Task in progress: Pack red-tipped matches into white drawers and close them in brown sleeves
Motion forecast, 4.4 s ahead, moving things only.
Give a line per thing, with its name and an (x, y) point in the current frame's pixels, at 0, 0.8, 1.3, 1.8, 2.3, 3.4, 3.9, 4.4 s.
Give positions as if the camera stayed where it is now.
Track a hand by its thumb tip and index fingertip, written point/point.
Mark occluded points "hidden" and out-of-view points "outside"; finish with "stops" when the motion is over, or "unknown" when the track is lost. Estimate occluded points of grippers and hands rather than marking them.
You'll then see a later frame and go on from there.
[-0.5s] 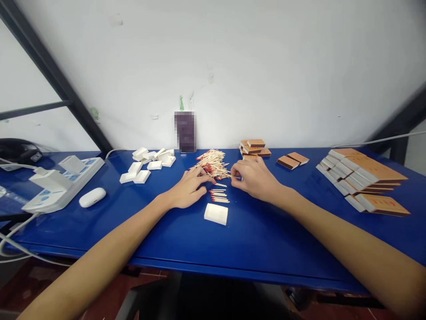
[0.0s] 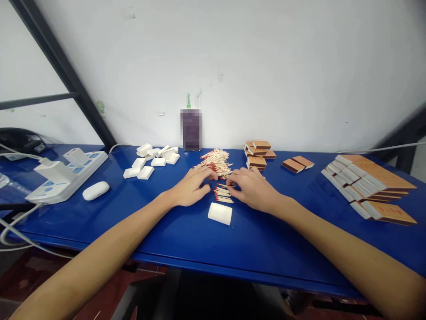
red-tipped match: hidden hidden hidden hidden (222, 179) (222, 185) stops
left hand: (207, 187)/(218, 183) (214, 188)/(220, 191) (213, 183)/(220, 182) (216, 188)/(221, 191) (214, 184)/(219, 183) (213, 185)/(222, 178) (212, 187)/(222, 185) (207, 181)/(215, 179)
right hand: (229, 185)/(230, 190) (235, 175)/(237, 179) (240, 184)/(242, 188) (235, 179)/(234, 180) (233, 178)/(230, 178) (229, 183)/(230, 188) (234, 177)/(234, 181) (233, 184)/(233, 190)

